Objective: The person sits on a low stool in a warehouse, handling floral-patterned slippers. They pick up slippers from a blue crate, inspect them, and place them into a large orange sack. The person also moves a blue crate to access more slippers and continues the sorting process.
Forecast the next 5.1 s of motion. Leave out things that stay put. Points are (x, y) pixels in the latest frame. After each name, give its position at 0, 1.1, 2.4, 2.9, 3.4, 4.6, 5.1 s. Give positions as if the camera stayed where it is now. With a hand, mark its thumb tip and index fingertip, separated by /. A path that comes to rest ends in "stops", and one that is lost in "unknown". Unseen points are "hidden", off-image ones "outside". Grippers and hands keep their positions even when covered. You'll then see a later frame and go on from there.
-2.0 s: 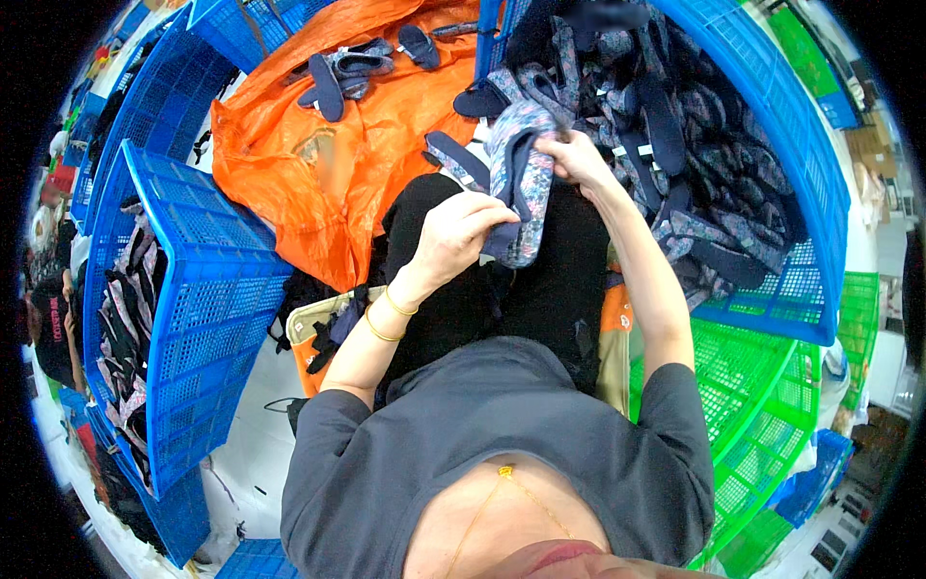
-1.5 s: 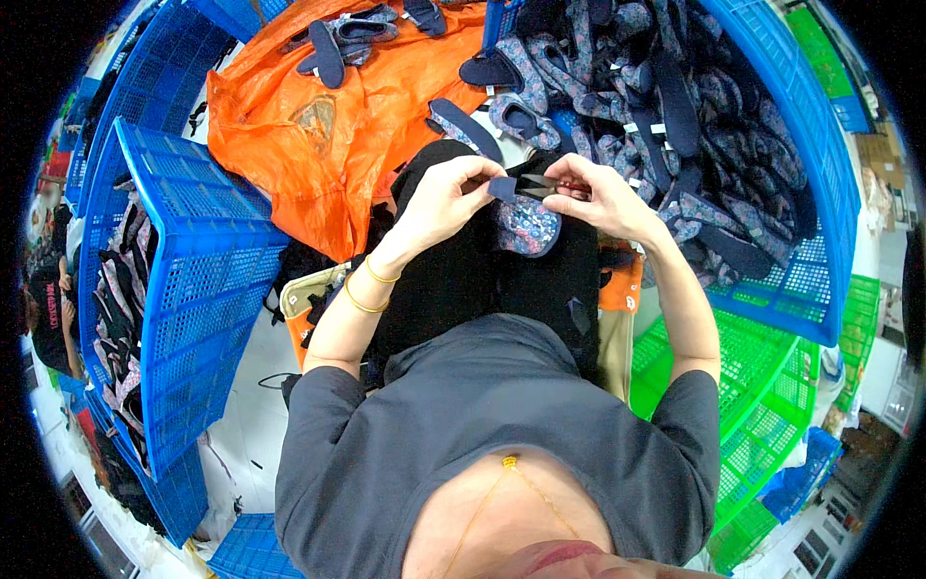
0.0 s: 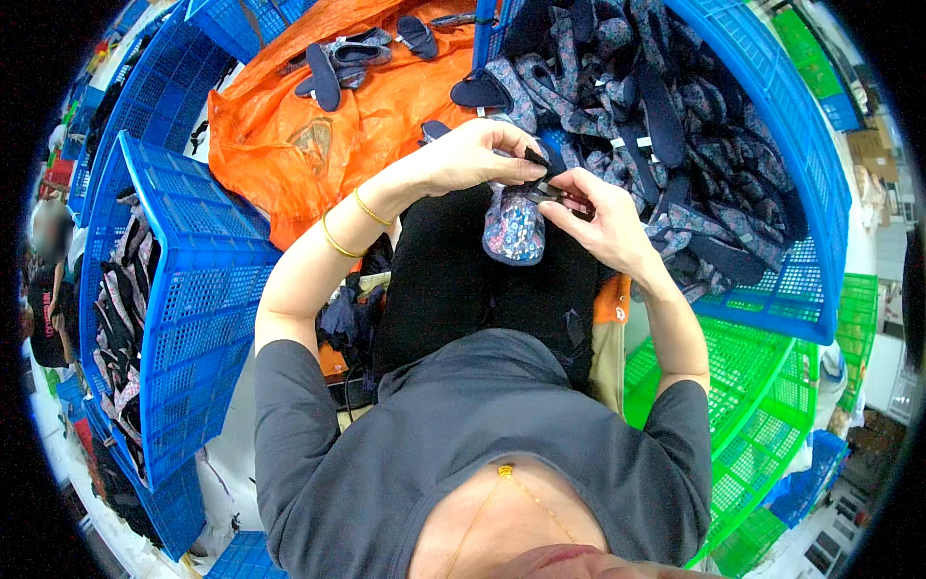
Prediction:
floral slipper with navy sole: (517, 214) (508, 246) (496, 200) (415, 120) (382, 90) stops
floral slipper with navy sole: (661, 119) (661, 119) (661, 119) (665, 120) (675, 139) (493, 211) (498, 228)
small thread snips: (561, 198) (560, 241) (550, 203) hidden hidden (582, 197) (568, 221)
left hand: (536, 174)/(542, 169) (533, 255)/(521, 228) (478, 208)/(491, 194) unknown
right hand: (547, 210)/(557, 191) (548, 239)/(529, 261) (529, 200)/(533, 202) (680, 158)/(678, 166) (693, 177)/(699, 183) (545, 190)/(542, 191) (536, 230)/(534, 209)

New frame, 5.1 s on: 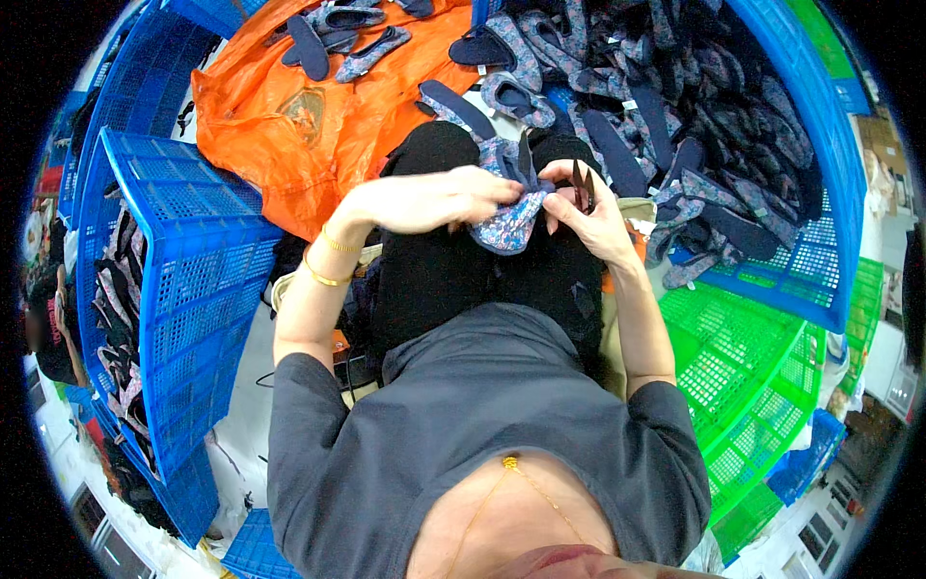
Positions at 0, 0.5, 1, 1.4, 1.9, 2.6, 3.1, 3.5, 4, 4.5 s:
floral slipper with navy sole: (506, 200) (501, 199) (497, 196) (494, 191) (501, 196) (503, 199) (507, 196) (553, 143) (506, 198) (519, 198)
small thread snips: (583, 190) (580, 193) (570, 200) (586, 169) (574, 199) (571, 195) (571, 216) (604, 159) (588, 169) hidden
left hand: (494, 218)/(516, 195) (511, 234)/(528, 180) (505, 231)/(510, 188) (516, 215)/(523, 184) (517, 182)/(525, 163) (515, 153)/(524, 140) (518, 201)/(507, 180) (463, 183)/(465, 145) (482, 174)/(500, 159) (491, 173)/(506, 161)
right hand: (548, 200)/(545, 175) (542, 215)/(544, 199) (541, 209)/(539, 202) (567, 185)/(571, 152) (559, 213)/(574, 186) (548, 194)/(563, 170) (550, 214)/(526, 228) (550, 158)/(555, 138) (574, 194)/(584, 167) (581, 151)/(583, 138)

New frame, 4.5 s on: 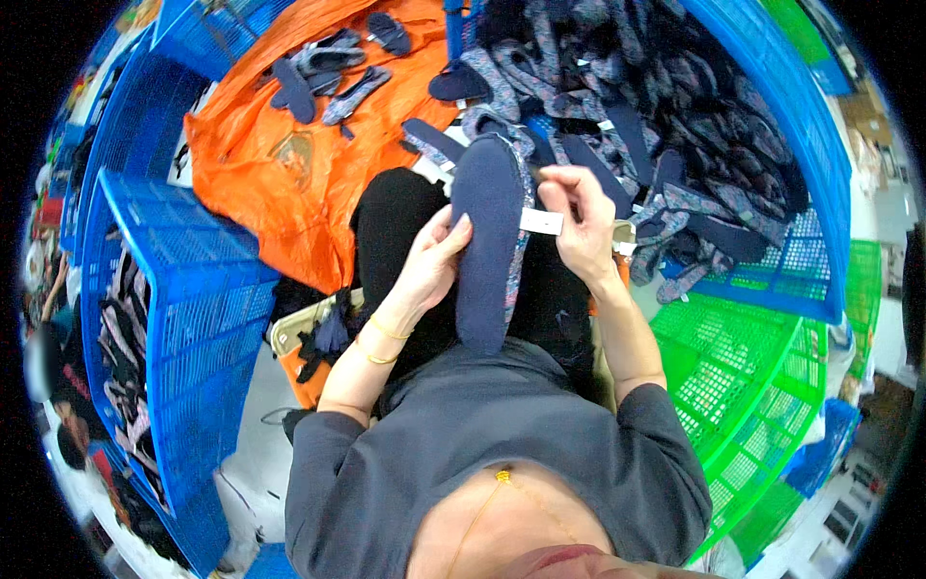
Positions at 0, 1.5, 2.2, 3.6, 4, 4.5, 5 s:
floral slipper with navy sole: (489, 239) (318, 91) stops
floral slipper with navy sole: hidden (501, 150) (481, 217) (468, 212) (472, 211) stops
small thread snips: hidden (590, 218) (562, 245) (505, 251) (499, 246) (545, 235) (509, 250)
left hand: (464, 214)/(480, 200) (541, 209)/(549, 161) (472, 259)/(488, 225) (463, 281)/(483, 269) (467, 280)/(487, 269) (477, 288)/(479, 242) (468, 263)/(466, 240)
right hand: (548, 184)/(550, 171) (573, 195)/(549, 203) (532, 248)/(519, 251) (501, 266)/(503, 238) (496, 259)/(496, 236) (528, 249)/(539, 223) (492, 262)/(503, 241)

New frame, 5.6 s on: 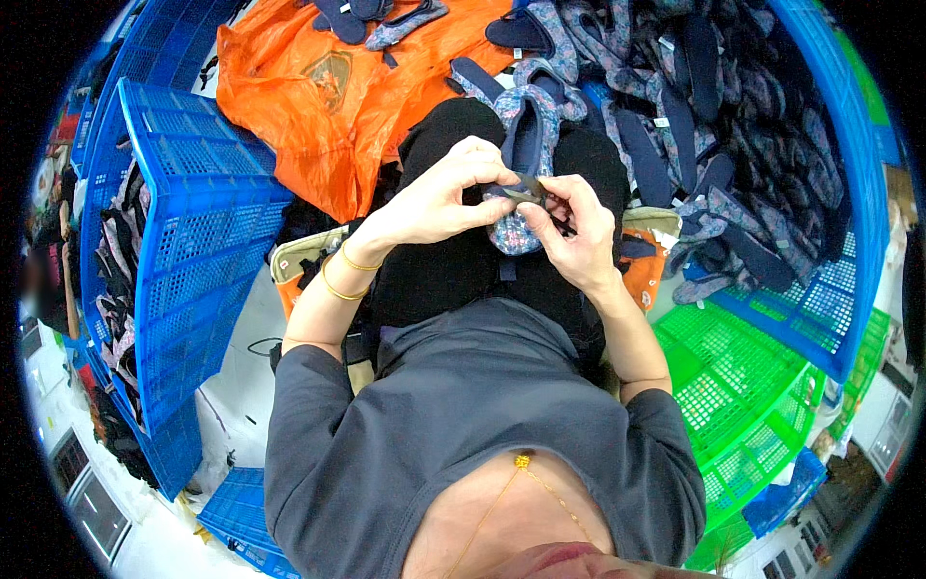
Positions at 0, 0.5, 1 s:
floral slipper with navy sole: (522, 166) (520, 167) (562, 119)
small thread snips: (538, 197) (509, 275) (616, 162)
left hand: (506, 213)/(507, 191) (506, 214)/(510, 191) (507, 205)/(527, 171)
right hand: (523, 210)/(544, 186) (514, 278)/(523, 258) (586, 166)/(578, 138)

